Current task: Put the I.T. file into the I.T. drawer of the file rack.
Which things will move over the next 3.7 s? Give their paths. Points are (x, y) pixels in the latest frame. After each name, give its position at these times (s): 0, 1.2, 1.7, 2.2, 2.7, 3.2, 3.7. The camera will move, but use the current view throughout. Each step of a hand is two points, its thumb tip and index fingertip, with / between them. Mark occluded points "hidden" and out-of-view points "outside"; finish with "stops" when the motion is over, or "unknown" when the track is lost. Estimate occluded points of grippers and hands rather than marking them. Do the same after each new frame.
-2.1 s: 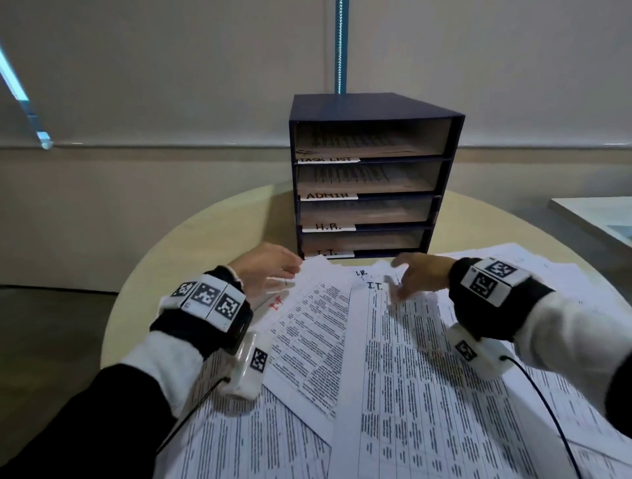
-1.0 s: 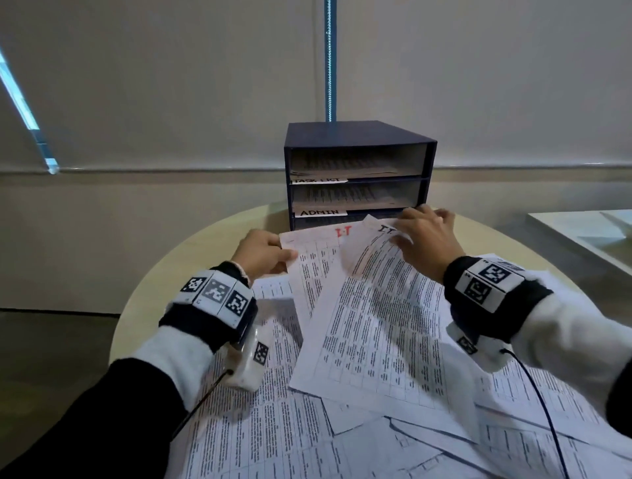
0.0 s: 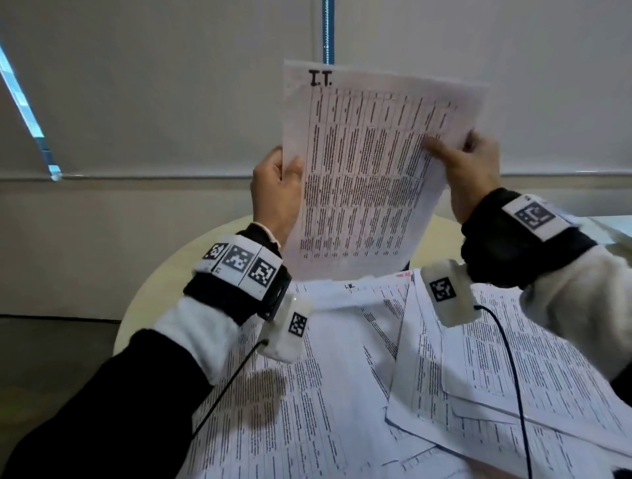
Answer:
printed sheets marked I.T. in black: (367, 176) (358, 307) (361, 307) (358, 275) (344, 259) (345, 260) (351, 258)
left hand: (299, 156)/(305, 145) (299, 284)/(303, 280) (302, 285)/(308, 278) (309, 267)/(311, 264) (306, 273)/(308, 276) (326, 279)/(317, 279) (332, 273)/(321, 282)
right hand: (418, 141)/(428, 127) (413, 289)/(409, 275) (413, 310)/(413, 306) (407, 282)/(396, 274) (388, 263)/(387, 266) (379, 258)/(378, 256) (381, 254)/(380, 252)

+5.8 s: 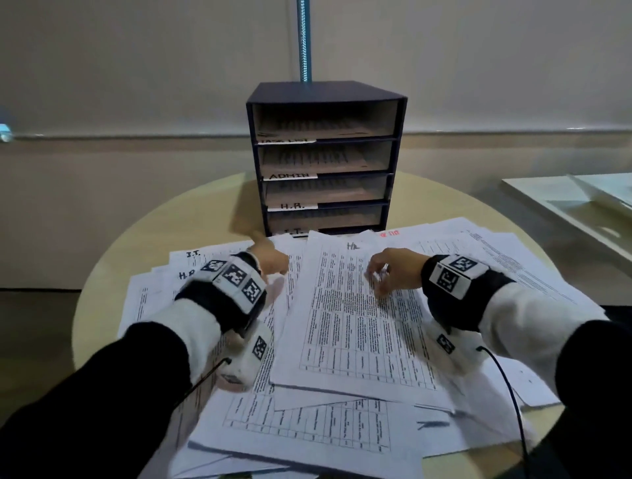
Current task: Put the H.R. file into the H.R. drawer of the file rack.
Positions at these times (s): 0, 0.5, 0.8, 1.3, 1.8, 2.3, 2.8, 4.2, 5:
printed sheet marked H.R.: (357, 318) (362, 318) (363, 310) (361, 335) (364, 331) (355, 293) (336, 250) (322, 190) (325, 189)
left hand: (277, 271)/(275, 256) (318, 280)/(311, 270) (322, 282)/(333, 272) (288, 234)/(302, 236) (294, 243)/(296, 241) (305, 218)/(302, 234) (279, 211)/(278, 216) (303, 212)/(291, 214) (301, 232)/(292, 235)
right hand: (373, 293)/(365, 273) (365, 302)/(364, 259) (368, 275)/(381, 220) (383, 263)/(375, 264) (377, 255)/(366, 258) (360, 208)/(348, 203) (377, 241)/(383, 248) (356, 172)/(357, 185) (347, 217)/(346, 222)

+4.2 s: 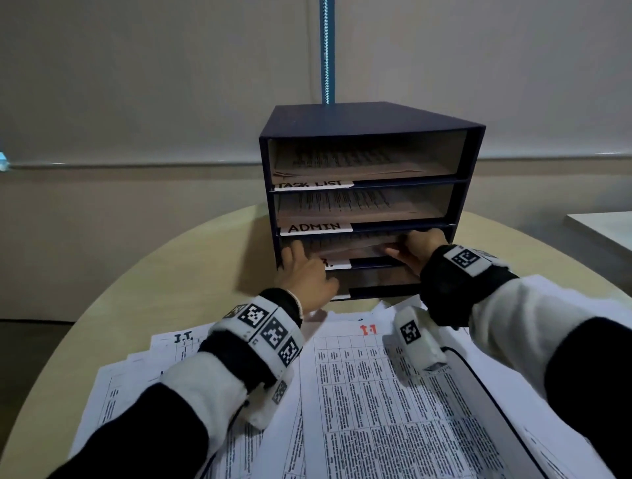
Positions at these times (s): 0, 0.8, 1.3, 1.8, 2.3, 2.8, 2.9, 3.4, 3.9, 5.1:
printed sheet marked I.T. in red: (400, 410) (400, 410) (440, 465) outside outside (424, 436) (406, 413) (366, 358) (379, 330) (357, 280)
left hand: (332, 275)/(315, 276) (331, 309)/(318, 314) (304, 351)/(317, 359) (311, 378)/(334, 382) (302, 359)/(309, 344) (323, 298)/(333, 311) (320, 290)/(350, 320) (293, 324)/(295, 315) (308, 290)/(313, 286) (331, 306)/(314, 315)
right hand: (399, 219)/(399, 231) (393, 286)/(394, 295) (405, 417)/(393, 387) (427, 440)/(430, 408) (438, 452)/(431, 425) (418, 318)/(431, 342) (424, 291)/(429, 313) (420, 326)/(436, 297) (445, 308)/(453, 316) (403, 284)/(399, 286)

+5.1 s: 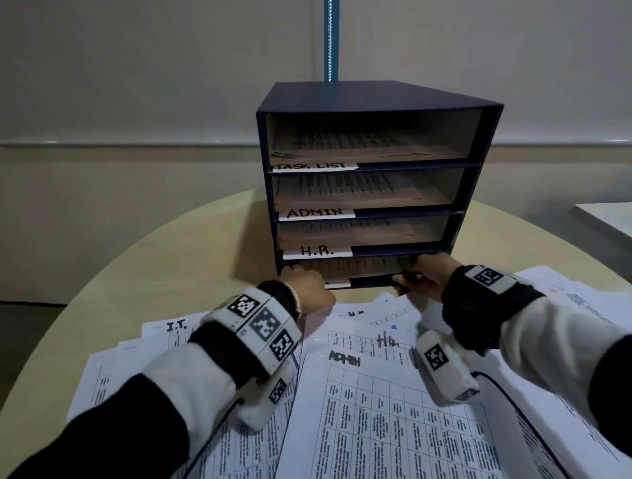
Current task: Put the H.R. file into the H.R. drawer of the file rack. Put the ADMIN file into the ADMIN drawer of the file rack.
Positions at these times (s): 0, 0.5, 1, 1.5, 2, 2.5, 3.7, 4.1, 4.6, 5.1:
printed sheet marked ADMIN: (390, 435) (390, 435) (390, 435) (390, 435) (417, 459) (384, 327) (371, 201) (356, 191) (352, 193) (372, 192)
left hand: (331, 295)/(313, 303) (346, 284)/(322, 307) (342, 286)/(328, 296) (340, 447)/(333, 350) (386, 395)/(374, 391) (321, 296)/(323, 285) (317, 195)/(325, 204) (338, 233)/(311, 212) (348, 249)/(322, 207) (348, 323)/(327, 283)
right hand: (405, 273)/(402, 275) (399, 269)/(396, 263) (399, 265)/(397, 269) (395, 372)/(383, 366) (434, 401)/(458, 428) (447, 288)/(497, 251) (445, 224)/(430, 209) (416, 191)/(408, 185) (402, 191)/(396, 207) (412, 301)/(415, 316)

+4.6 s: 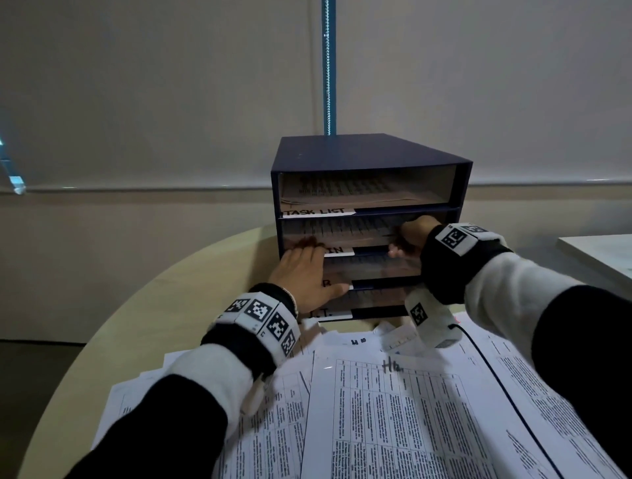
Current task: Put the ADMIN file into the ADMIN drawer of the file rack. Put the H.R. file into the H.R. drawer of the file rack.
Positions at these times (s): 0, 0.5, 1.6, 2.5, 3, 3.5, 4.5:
printed sheet marked ADMIN: (351, 233) (363, 230) stops
bunch of printed sheets marked H.R.: (400, 430) (400, 430) (390, 399) (474, 477) (359, 371) (344, 195) (385, 284)
left hand: (348, 283)/(324, 246) (350, 350)/(331, 314) (314, 313)/(314, 307) (268, 336)/(265, 339) (309, 226)/(311, 236) outside/(266, 71) (304, 242)/(309, 236)
right hand: (395, 230)/(390, 245) (407, 329)/(410, 342) (460, 383)/(467, 388) (503, 462)/(467, 431) (409, 326)/(401, 310) (411, 192)/(422, 187) (481, 254)/(480, 238)

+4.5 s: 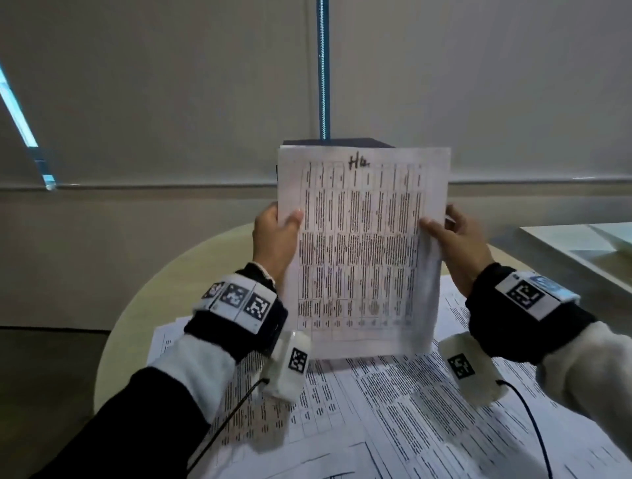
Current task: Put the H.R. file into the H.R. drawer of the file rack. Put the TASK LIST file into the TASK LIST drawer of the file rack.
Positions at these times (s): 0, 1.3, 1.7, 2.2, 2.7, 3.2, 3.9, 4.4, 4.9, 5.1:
bunch of printed sheets marked H.R.: (360, 249) (356, 258) (341, 242) (343, 245) (349, 241) (349, 241) (349, 241) hidden hidden hidden
printed sheets marked TASK LIST in blue: (425, 410) (425, 410) (425, 410) (425, 410) (425, 410) (416, 392) (407, 358) (361, 280) (349, 239) (352, 208)
left hand: (300, 211)/(304, 208) (313, 264)/(315, 274) (312, 248)/(309, 256) (329, 267)/(316, 257) (353, 309)/(338, 306) (355, 308)/(347, 303) (348, 264)/(342, 264) (315, 246)/(315, 242) (300, 209)/(299, 213) (317, 209)/(324, 214)
right hand: (420, 220)/(418, 208) (412, 280)/(403, 271) (380, 239)/(374, 235) (381, 237)/(376, 238) (381, 289)/(381, 293) (384, 303)/(380, 299) (429, 262)/(424, 262) (411, 230)/(418, 235) (417, 276)/(400, 263) (416, 233)/(407, 226)

